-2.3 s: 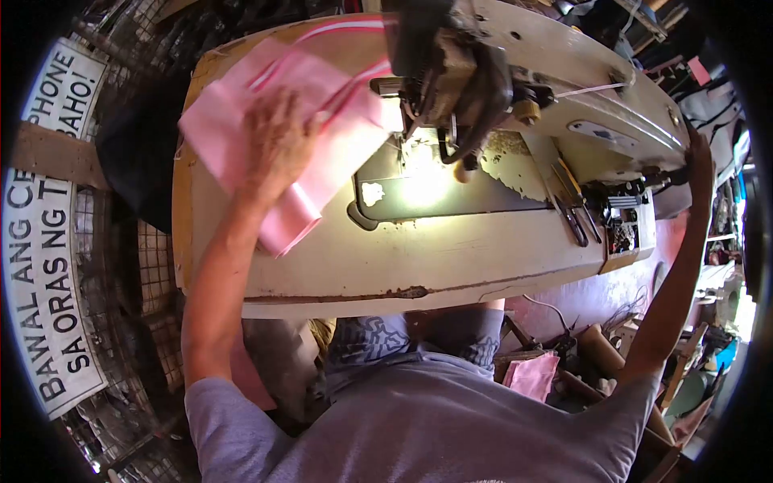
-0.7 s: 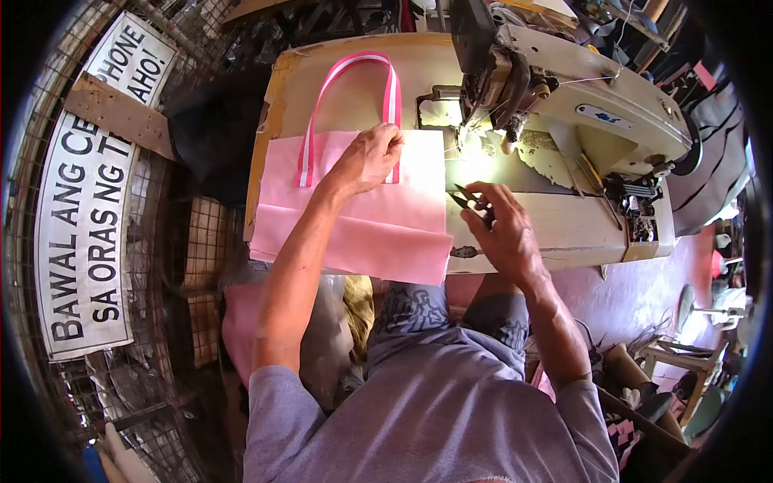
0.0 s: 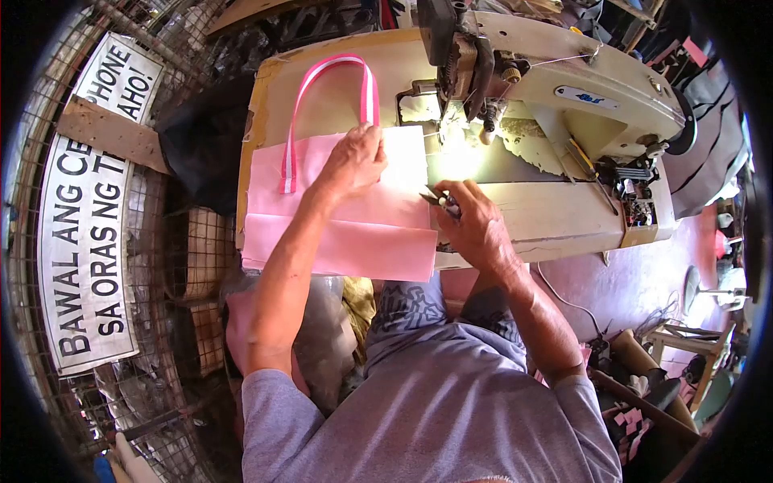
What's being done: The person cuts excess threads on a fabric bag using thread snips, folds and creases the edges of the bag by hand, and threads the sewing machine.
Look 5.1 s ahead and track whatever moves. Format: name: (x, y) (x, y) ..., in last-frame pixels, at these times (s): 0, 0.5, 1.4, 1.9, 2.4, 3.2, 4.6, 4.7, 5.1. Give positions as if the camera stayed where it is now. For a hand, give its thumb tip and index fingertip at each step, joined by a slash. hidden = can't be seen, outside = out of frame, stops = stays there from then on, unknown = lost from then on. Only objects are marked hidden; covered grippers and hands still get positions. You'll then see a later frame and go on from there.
pink fabric bag with striped handle: (342, 205) (339, 209) (338, 210) (337, 209) (340, 210) (263, 189) (325, 203) stops
black thread snips: (443, 203) (398, 172) (391, 173) (404, 154) (439, 152) (373, 187) (548, 181) stops
left hand: (378, 147)/(374, 146) (380, 150)/(375, 152) (355, 172)/(362, 162) (250, 123)/(246, 108) (386, 264)/(404, 224) (224, 223)/(237, 196) (399, 261)/(401, 209) stops
right hand: (436, 212)/(441, 189) (392, 180)/(398, 168) (385, 181)/(391, 167) (391, 165)/(400, 154) (424, 158)/(425, 144) (375, 193)/(378, 178) (543, 180)/(551, 166) stops

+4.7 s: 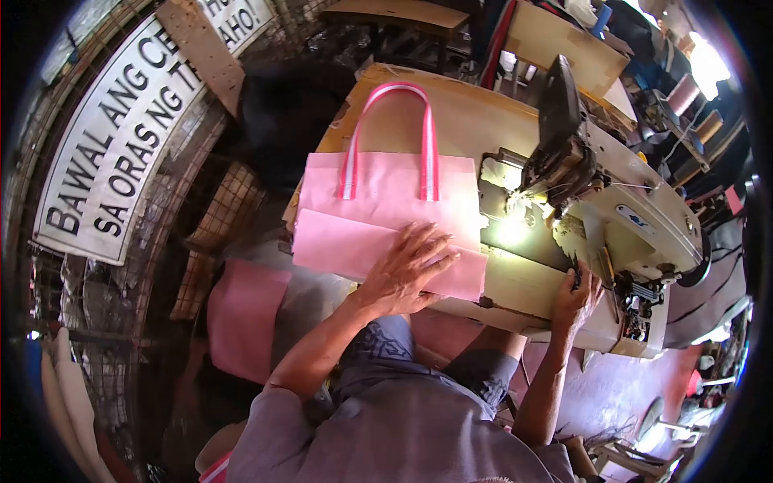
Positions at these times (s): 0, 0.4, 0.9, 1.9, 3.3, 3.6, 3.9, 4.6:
pink fabric bag with striped handle: (389, 220) (389, 223) (390, 223) (384, 217) (391, 217) (392, 218) (392, 218) (371, 160)
left hand: (434, 297)/(458, 253) (435, 295)/(457, 251) (446, 295)/(455, 251) (420, 259)/(423, 229) (336, 163)/(345, 151) (337, 168)/(341, 156) (338, 167)/(340, 159) (287, 93)/(284, 90)
right hand: (573, 272)/(582, 262) (573, 272)/(582, 262) (573, 273)/(583, 263) (561, 269)/(567, 255) (449, 170)/(443, 160) (452, 181)/(443, 166) (453, 179)/(444, 165) (454, 107)/(454, 99)

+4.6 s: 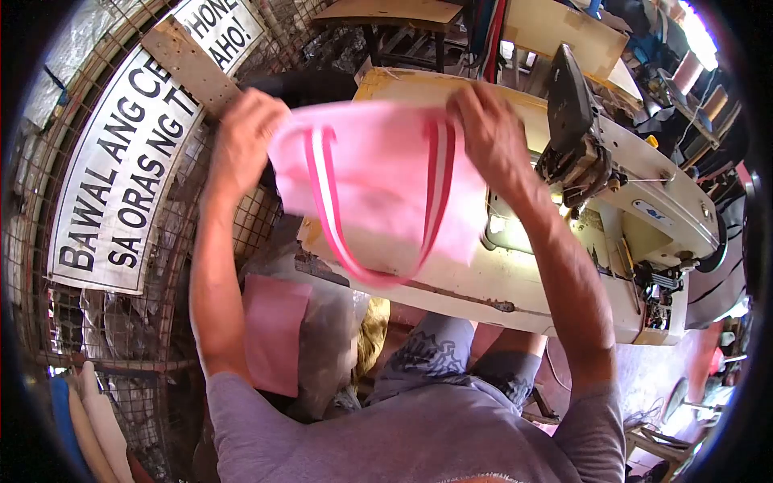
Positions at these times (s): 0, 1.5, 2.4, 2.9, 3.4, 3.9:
pink fabric bag with striped handle: (380, 179) (428, 187) (421, 187) (404, 185) stops
left hand: (285, 117)/(282, 114) (412, 292)/(395, 249) (428, 298)/(404, 248) (415, 301)/(390, 246) (412, 301)/(372, 252) (372, 281)/(358, 245)
right hand: (460, 114)/(460, 106) (436, 297)/(454, 250) (445, 292)/(471, 249) (406, 295)/(413, 253) (399, 302)/(405, 254) (417, 285)/(418, 243)

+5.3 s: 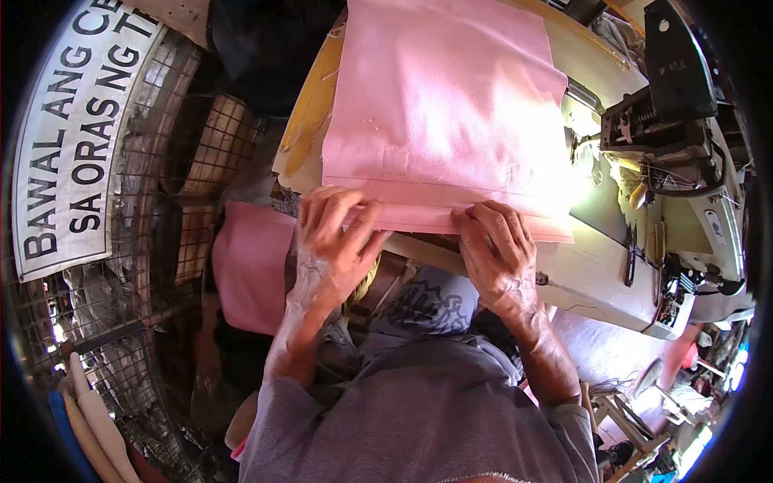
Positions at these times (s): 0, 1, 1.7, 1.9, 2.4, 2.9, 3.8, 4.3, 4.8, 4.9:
pink fabric bag with striped handle: (447, 118) (444, 108) (446, 104) (449, 105) (445, 106) (433, 117) (432, 108) (428, 105) (431, 100) (435, 102)
left hand: (378, 233)/(380, 204) (408, 198)/(398, 180) (406, 195)/(401, 171) (403, 195)/(394, 174) (346, 202)/(346, 189) (317, 218)/(323, 196) (344, 197)/(326, 188) (345, 191)/(300, 171) (365, 216)/(328, 191) (403, 240)/(379, 201)
right hand: (468, 249)/(463, 212) (447, 200)/(452, 181) (430, 191)/(445, 174) (438, 194)/(455, 170) (458, 201)/(466, 178) (428, 234)/(415, 205) (402, 194)/(405, 178) (406, 186)/(404, 148) (393, 199)/(370, 183) (396, 197)/(367, 176)

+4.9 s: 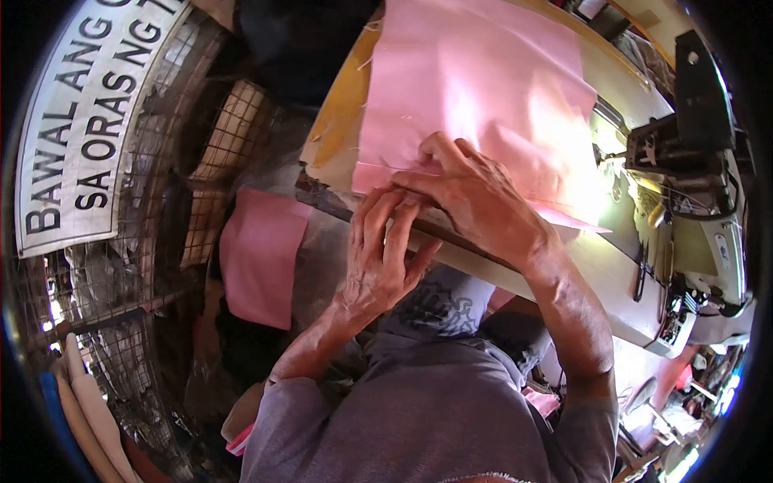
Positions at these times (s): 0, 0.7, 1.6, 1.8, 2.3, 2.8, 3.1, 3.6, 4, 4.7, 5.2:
pink fabric bag with striped handle: (477, 106) (487, 126) (483, 122) (486, 116) (491, 128) (501, 149) (410, 132) (458, 209) (457, 196) (451, 177) (452, 131)
left hand: (432, 241)/(415, 200) (452, 259)/(427, 203) (473, 269)/(454, 207) (476, 269)/(457, 206) (412, 255)/(397, 204) (362, 228)/(372, 216) (83, 101)/(106, 59) (577, 197)/(589, 184) (579, 206)/(590, 204) (573, 239)/(586, 203) (543, 83)/(554, 58)
right hand: (430, 197)/(403, 174) (560, 259)/(563, 233) (561, 218)/(569, 193) (536, 238)/(529, 201) (476, 272)/(486, 237) (488, 304)/(491, 285) (438, 351)/(460, 316) (546, 302)/(561, 277) (544, 300)/(562, 275) (605, 182)/(616, 176) (612, 198)/(606, 180)

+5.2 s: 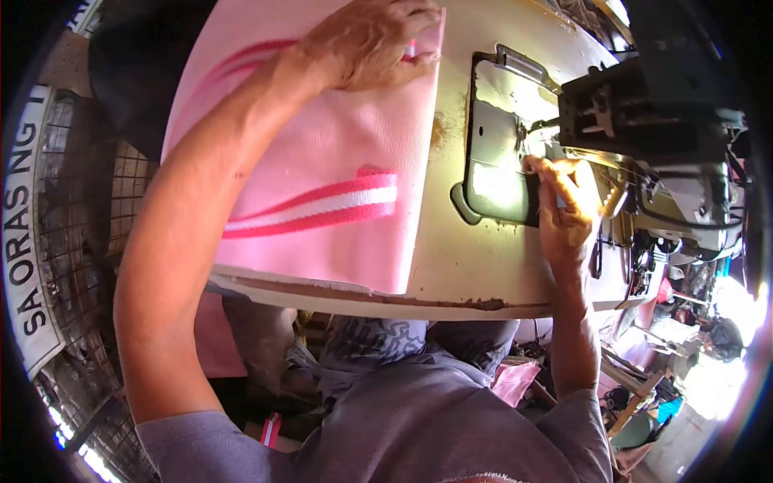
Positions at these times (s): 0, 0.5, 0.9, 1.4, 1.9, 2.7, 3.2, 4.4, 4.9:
pink fabric bag with striped handle: (320, 145) (345, 130) (358, 91) stops
left hand: (425, 50)/(436, 13) (461, 61)/(480, 25) (520, 335)/(567, 294) (382, 214)/(379, 207) (373, 177)/(371, 172) (382, 173)/(383, 170) (408, 387)/(429, 384) (481, 154)/(505, 108) (480, 150)/(483, 104)
right hand: (546, 177)/(535, 159) (565, 160)/(556, 145) (564, 159)/(566, 152) (566, 168)/(571, 155) (549, 170)/(559, 159) (543, 172)/(545, 163) (554, 161)/(559, 153) (554, 158)/(567, 148) (562, 199)/(560, 188)

